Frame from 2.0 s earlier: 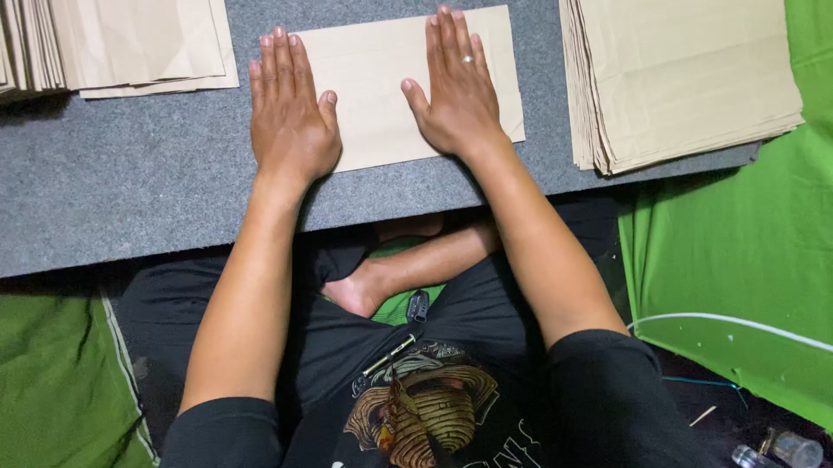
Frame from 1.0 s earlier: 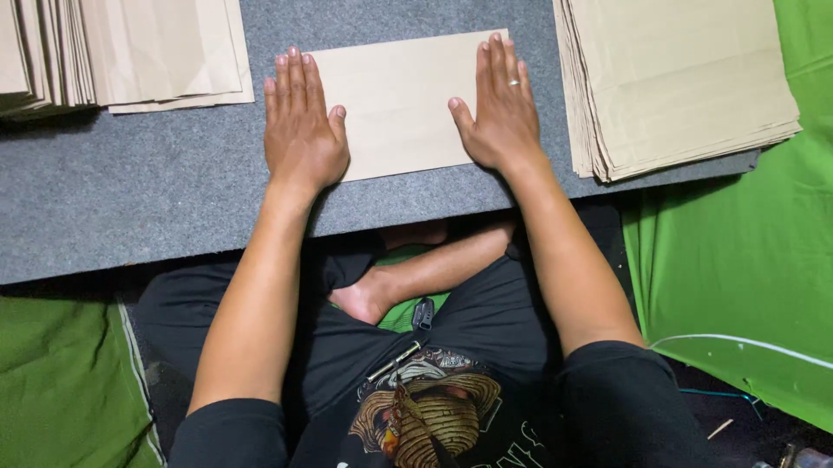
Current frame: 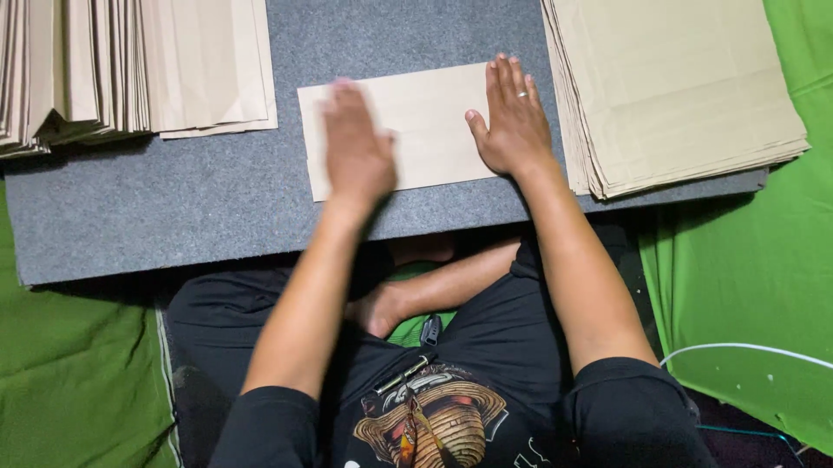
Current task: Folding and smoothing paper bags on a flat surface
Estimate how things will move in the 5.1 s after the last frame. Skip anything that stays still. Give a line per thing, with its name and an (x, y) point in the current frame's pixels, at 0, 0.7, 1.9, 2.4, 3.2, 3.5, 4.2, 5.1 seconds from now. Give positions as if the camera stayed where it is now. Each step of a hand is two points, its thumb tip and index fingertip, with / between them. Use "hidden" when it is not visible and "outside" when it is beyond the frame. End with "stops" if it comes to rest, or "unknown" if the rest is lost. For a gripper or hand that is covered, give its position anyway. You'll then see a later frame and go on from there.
left hand: (388, 133)/(355, 87) (463, 119)/(436, 75) (376, 141)/(342, 98) (341, 130)/(308, 90) stops
right hand: (470, 110)/(491, 63) (478, 108)/(492, 64) (482, 108)/(495, 63) (481, 107)/(501, 65) (352, 145)/(364, 96) (365, 147)/(381, 95) (392, 122)/(419, 72) (428, 117)/(461, 69)

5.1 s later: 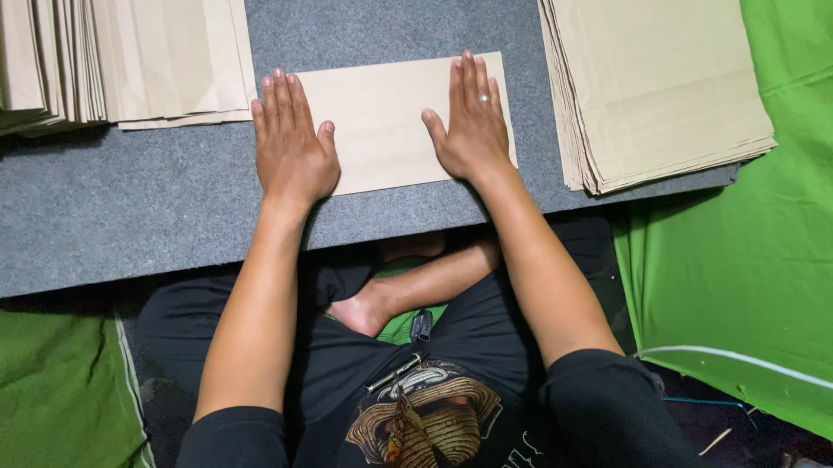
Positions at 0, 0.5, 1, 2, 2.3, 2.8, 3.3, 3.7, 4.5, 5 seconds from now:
left hand: (327, 123)/(290, 76) (326, 124)/(288, 76) (374, 131)/(344, 84) (453, 131)/(429, 83) (447, 111)/(419, 64) (435, 121)/(403, 75) (413, 131)/(379, 84) (397, 126)/(359, 82) (364, 132)/(323, 85) (322, 119)/(286, 76)
right hand: (425, 110)/(458, 60) (446, 117)/(477, 67) (460, 95)/(486, 49) (469, 95)/(483, 52) (468, 94)/(484, 50) (469, 94)/(484, 51) (471, 95)/(485, 51) stops

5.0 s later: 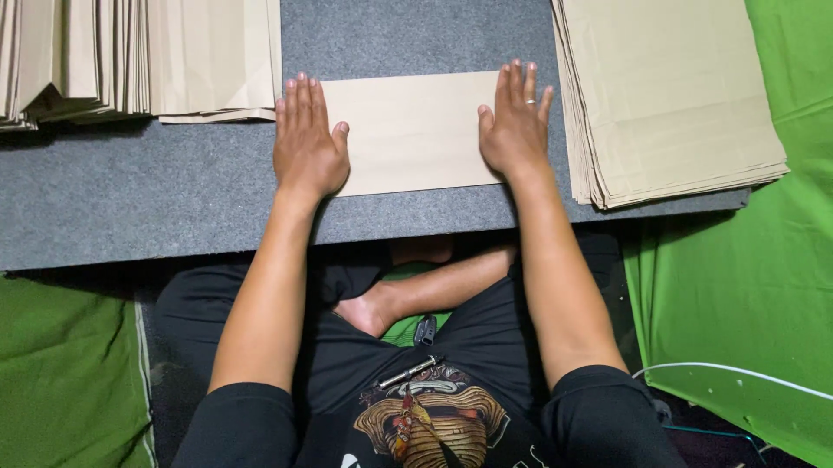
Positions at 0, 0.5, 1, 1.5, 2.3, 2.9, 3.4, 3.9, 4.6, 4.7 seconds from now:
right hand: (482, 108)/(506, 65) (352, 128)/(361, 83) (352, 138)/(364, 91) (366, 146)/(381, 95) (379, 124)/(403, 76) (404, 142)/(428, 91) (423, 140)/(452, 92) (440, 131)/(473, 85) (464, 125)/(493, 81) (468, 134)/(495, 90)

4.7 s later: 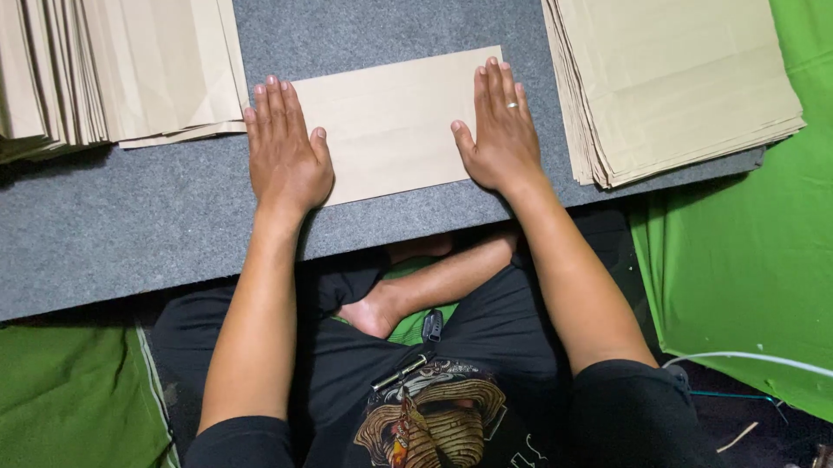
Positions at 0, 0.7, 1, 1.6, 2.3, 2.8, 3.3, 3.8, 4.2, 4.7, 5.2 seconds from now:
left hand: (319, 130)/(284, 85) (429, 153)/(407, 104) (467, 107)/(453, 59) (451, 130)/(425, 81) (423, 110)/(389, 66) (392, 111)/(356, 66) (368, 124)/(329, 81) (333, 125)/(293, 82) (333, 130)/(299, 87) stops
right hand: (456, 122)/(480, 69) (472, 97)/(485, 47) (477, 93)/(484, 46) (475, 95)/(485, 43) (476, 94)/(486, 46) (477, 95)/(486, 47) (477, 96)/(488, 47) (479, 94)/(487, 45) (338, 145)/(333, 94) (347, 129)/(359, 77) (369, 122)/(391, 66)

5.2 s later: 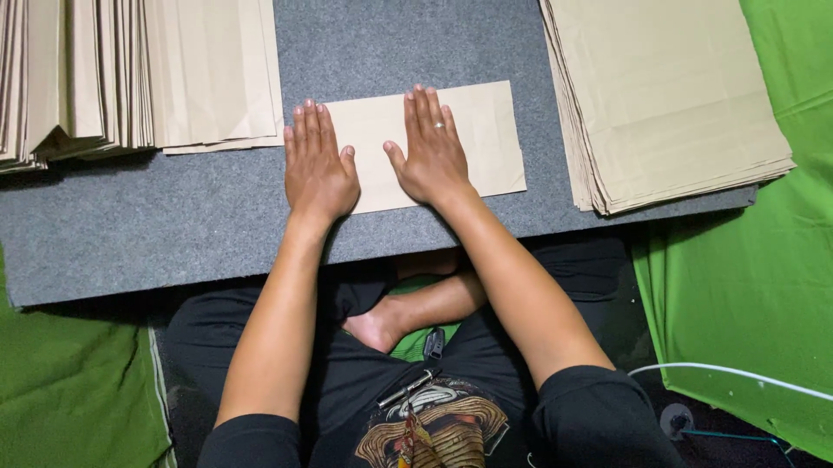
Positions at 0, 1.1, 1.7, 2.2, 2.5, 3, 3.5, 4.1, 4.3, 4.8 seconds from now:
left hand: (349, 148)/(321, 107) (347, 147)/(318, 105) (429, 152)/(405, 109) (468, 157)/(450, 110) (455, 144)/(428, 96) (414, 143)/(378, 100) (383, 148)/(341, 105) (366, 148)/(323, 108) (356, 147)/(323, 110) (354, 149)/(323, 109)
right hand: (386, 142)/(409, 93) (452, 143)/(484, 95) (482, 131)/(499, 90) (485, 132)/(499, 89) (485, 131)/(499, 89) (487, 132)/(500, 90) (488, 132)/(501, 89) (462, 140)/(490, 100) (372, 167)/(386, 123) (360, 168)/(369, 121)

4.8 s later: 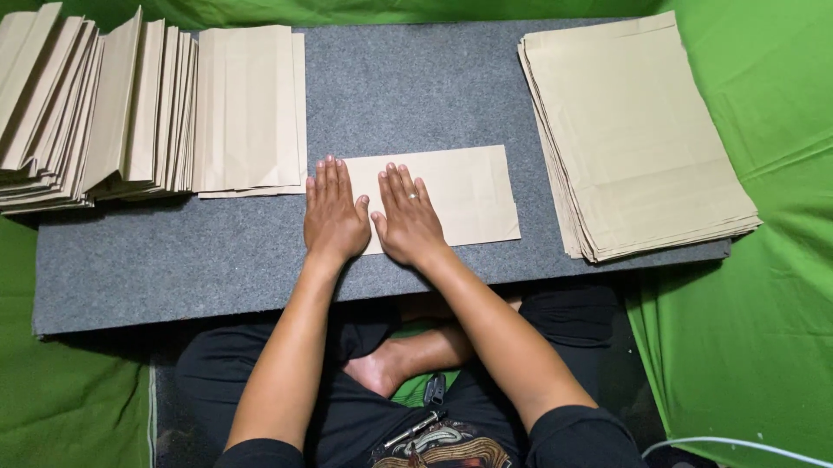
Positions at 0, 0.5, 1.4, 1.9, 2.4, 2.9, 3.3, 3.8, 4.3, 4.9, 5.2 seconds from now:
left hand: (367, 198)/(341, 164) (363, 199)/(342, 165) (363, 200)/(340, 165) (362, 199)/(339, 164) (360, 198)/(338, 164) (457, 202)/(441, 165) (465, 203)/(448, 166) (431, 211)/(409, 173) (390, 215)/(363, 181) (372, 197)/(345, 164) (370, 198)/(345, 165)
right hand: (372, 215)/(381, 175) (378, 222)/(388, 183) (417, 205)/(439, 171) (440, 202)/(467, 164) (463, 194)/(487, 157) (479, 181)/(493, 146) (479, 181)/(492, 146) (482, 181)/(494, 146) (480, 183)/(492, 150) (399, 220)/(413, 182) (374, 198)/(383, 160)

